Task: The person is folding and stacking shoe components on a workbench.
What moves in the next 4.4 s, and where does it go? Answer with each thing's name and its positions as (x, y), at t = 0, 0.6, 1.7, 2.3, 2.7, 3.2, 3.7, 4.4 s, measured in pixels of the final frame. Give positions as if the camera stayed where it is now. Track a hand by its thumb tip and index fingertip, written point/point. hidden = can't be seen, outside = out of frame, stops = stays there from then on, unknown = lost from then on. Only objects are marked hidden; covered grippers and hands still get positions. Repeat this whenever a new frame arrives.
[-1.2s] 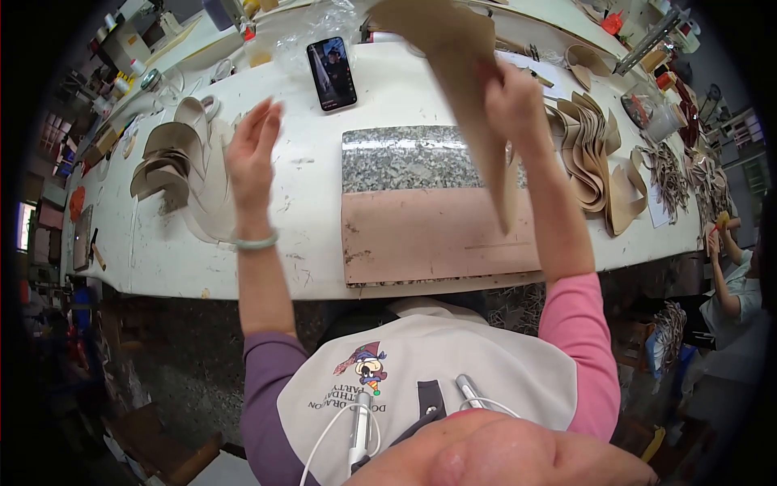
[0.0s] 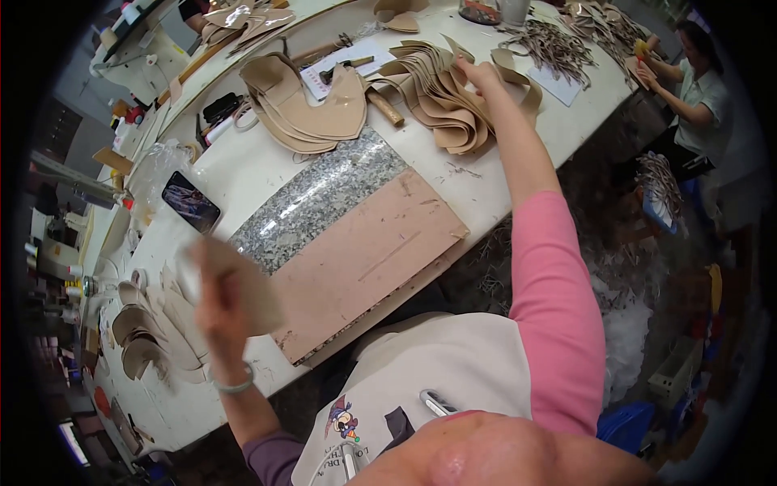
pale grey shoe lining: (240, 286) (333, 213) (324, 307) stops
tan leather shoe upper: (467, 73) (439, 39) (380, 245) (373, 252) (384, 268) stops
left hand: (225, 288)/(211, 265) (377, 235)/(367, 201) (312, 214)/(326, 183) (339, 234)/(350, 202) (351, 255)/(349, 240) (355, 253)/(347, 241) (355, 253)/(343, 245) (354, 255)/(351, 242)
right hand: (458, 67)/(470, 80) (430, 40)/(438, 28) (352, 143)/(342, 132) (404, 236)/(406, 222) (411, 269)/(416, 256) (408, 277)/(415, 264) (407, 281)/(410, 259) (414, 267)/(436, 250)

